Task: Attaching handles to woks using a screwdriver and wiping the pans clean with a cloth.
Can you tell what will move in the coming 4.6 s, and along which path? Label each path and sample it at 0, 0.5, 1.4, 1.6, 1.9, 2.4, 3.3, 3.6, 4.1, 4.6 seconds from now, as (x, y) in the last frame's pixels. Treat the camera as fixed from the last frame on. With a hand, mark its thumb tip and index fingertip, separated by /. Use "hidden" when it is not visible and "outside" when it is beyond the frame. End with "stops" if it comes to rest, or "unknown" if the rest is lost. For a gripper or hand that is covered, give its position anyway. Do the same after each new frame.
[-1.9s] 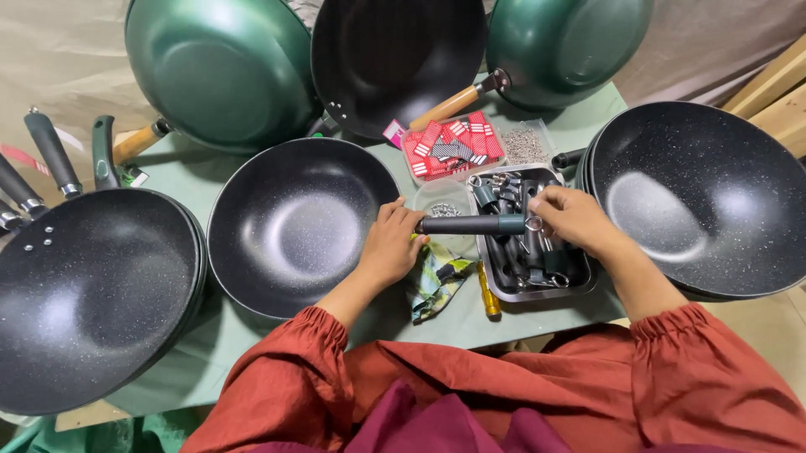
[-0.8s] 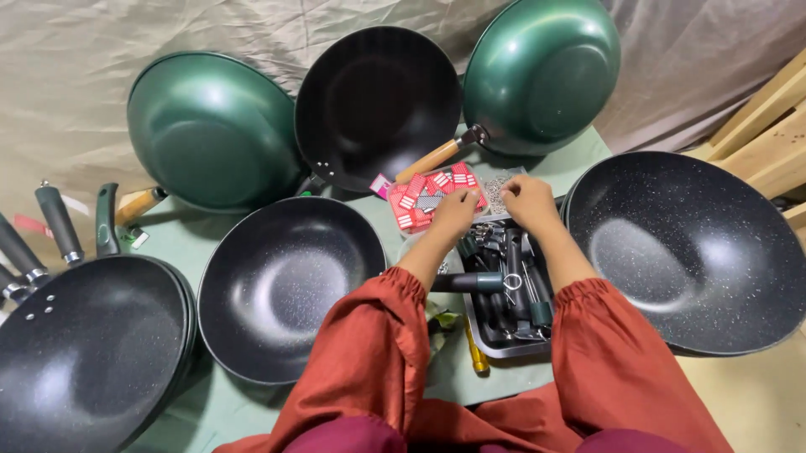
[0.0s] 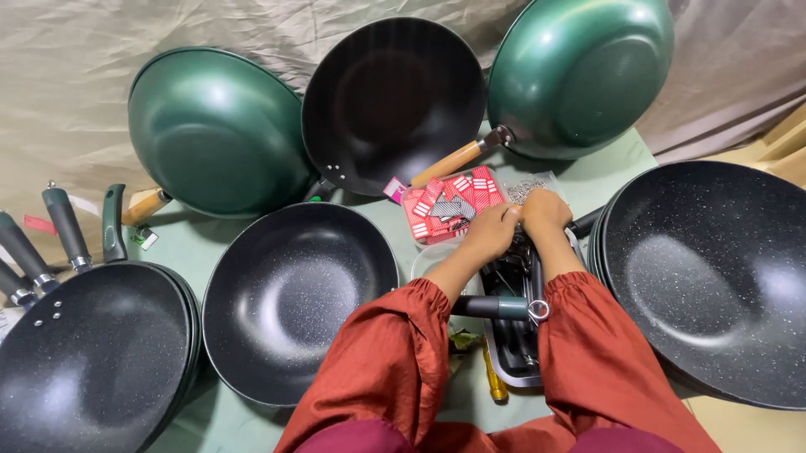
red patterned tag with white stripes: hidden hidden hidden hidden (407, 226) (308, 339) (274, 356) (268, 355) (281, 368) (320, 365)
short silver ball chain: hidden hidden hidden hidden hidden (326, 324) (318, 363) (317, 364) (327, 364) (336, 368)
left hand: (518, 208)/(519, 212) (474, 200)/(479, 198) (431, 220)/(431, 200) (440, 226)/(438, 197) (435, 248)/(421, 232) (332, 337)/(333, 324) (294, 349)/(298, 347) (287, 348)/(292, 345) (310, 361)/(309, 352) (339, 367)/(342, 359)
right hand: (538, 206)/(537, 210) (528, 185)/(530, 186) (479, 200)/(475, 191) (477, 197)/(471, 190) (437, 210)/(429, 204) (334, 329)/(325, 316) (341, 369)/(332, 363) (350, 360)/(333, 364) (336, 375)/(341, 349) (337, 380)/(334, 377)

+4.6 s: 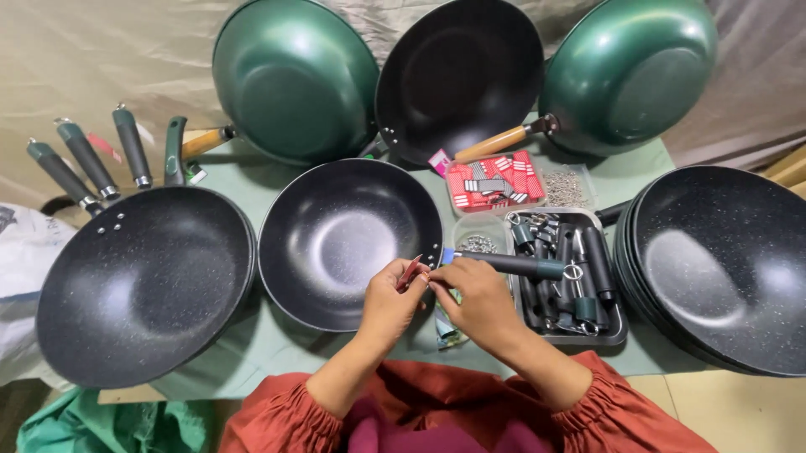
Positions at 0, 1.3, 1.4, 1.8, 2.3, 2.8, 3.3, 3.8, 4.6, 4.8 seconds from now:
red patterned tag with white stripes: (408, 274) hidden hidden hidden hidden hidden hidden (548, 155) (391, 281) (371, 290)
short silver ball chain: hidden hidden hidden hidden hidden hidden (586, 163) (593, 135) (430, 290) (421, 291)
left hand: (425, 278)/(428, 272) (554, 181)/(559, 192) (553, 183)/(560, 191) (554, 182)/(558, 191) (551, 181)/(555, 185) (553, 184)/(559, 189) (554, 183)/(558, 187) (565, 158)/(573, 158) (424, 275)/(430, 276) (404, 286)/(409, 287)
right hand: (431, 282)/(430, 278) (578, 191)/(576, 196) (577, 190)/(577, 193) (576, 198)/(578, 200) (582, 185)/(580, 190) (575, 196)/(575, 196) (595, 165)/(591, 165) (606, 136)/(603, 136) (432, 292)/(429, 283) (440, 302)/(431, 287)

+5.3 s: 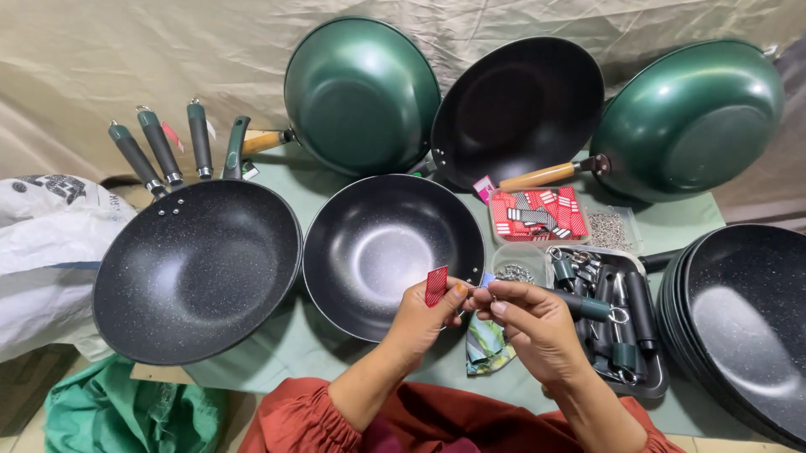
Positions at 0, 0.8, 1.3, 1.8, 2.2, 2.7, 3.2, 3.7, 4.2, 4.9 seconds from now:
red patterned tag with white stripes: (436, 286) (434, 288) (429, 285) (435, 289) (439, 293) (445, 285) (464, 324) (467, 326) (467, 326) (472, 331)
short silver ball chain: (474, 294) (475, 295) (476, 289) (480, 290) (483, 297) (472, 304) (492, 294) (491, 292) (489, 296) (485, 302)
left hand: (464, 288)/(471, 293) (463, 293)/(470, 290) (459, 288)/(463, 284) (462, 290)/(468, 297) (462, 293)/(467, 302) (446, 281)/(469, 312) (468, 306)/(484, 328) (465, 305)/(476, 322) (469, 306)/(483, 318) (472, 310)/(480, 329)
right hand: (501, 310)/(492, 286) (499, 306)/(495, 286) (498, 309)/(498, 286) (513, 294)/(515, 280) (515, 293)/(516, 280) (483, 318)/(477, 309) (496, 294)/(495, 290) (499, 294)/(500, 290) (496, 295)/(495, 291) (487, 299)/(485, 296)

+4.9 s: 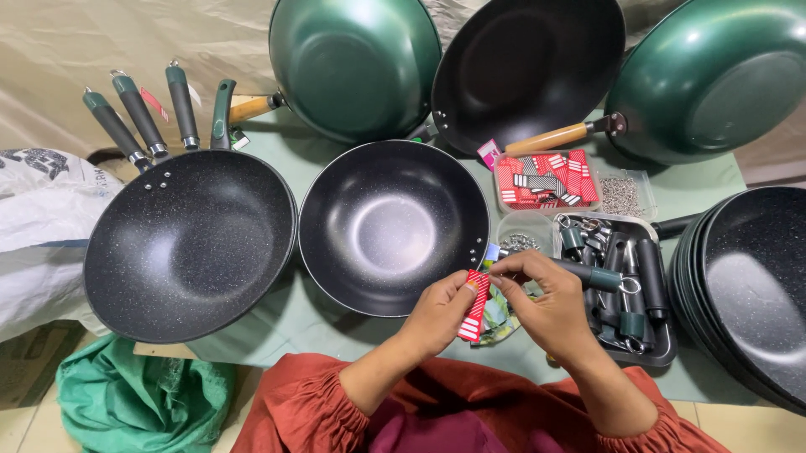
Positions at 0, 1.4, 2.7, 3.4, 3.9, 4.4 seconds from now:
left hand: (475, 284)/(484, 304) (478, 286)/(484, 305) (468, 268)/(471, 283) (482, 279)/(486, 279) (466, 265)/(475, 276) (473, 268)/(480, 270)

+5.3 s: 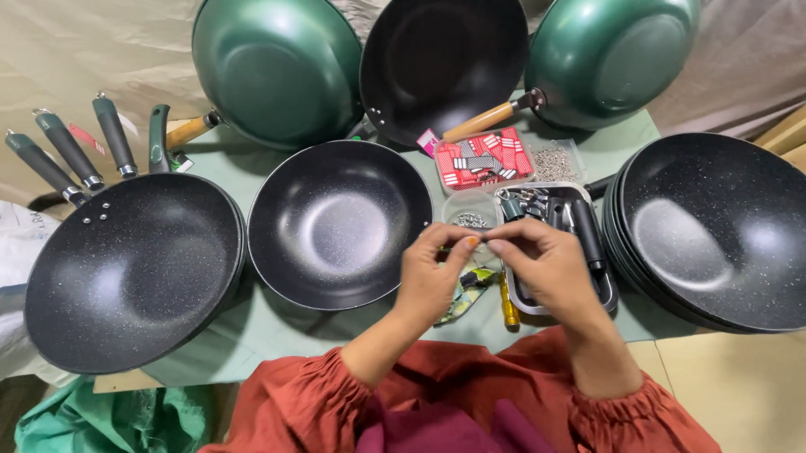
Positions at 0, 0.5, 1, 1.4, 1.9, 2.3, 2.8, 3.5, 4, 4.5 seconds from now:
black speckled wok with black and green handle: (340, 224) (340, 224) (353, 225) (356, 225) (362, 223) (365, 223) (369, 222) (377, 222) stops
short silver ball chain: (484, 239) (573, 259) (578, 252) (582, 245) stops
left hand: (474, 239)/(480, 236) (561, 254)/(568, 256) (577, 250)/(577, 246) (584, 240)/(582, 238) (596, 239)/(591, 240) (592, 238)/(585, 244) (584, 238)/(580, 236) (586, 242)/(585, 242) (578, 241)/(587, 240) (581, 242)/(592, 229)
right hand: (492, 247)/(488, 236) (587, 248)/(586, 238) (579, 250)/(580, 244) (577, 249)/(587, 234) (581, 250)/(590, 229) (580, 250)/(589, 229) (584, 244)/(587, 229) (588, 242)/(586, 237) stops

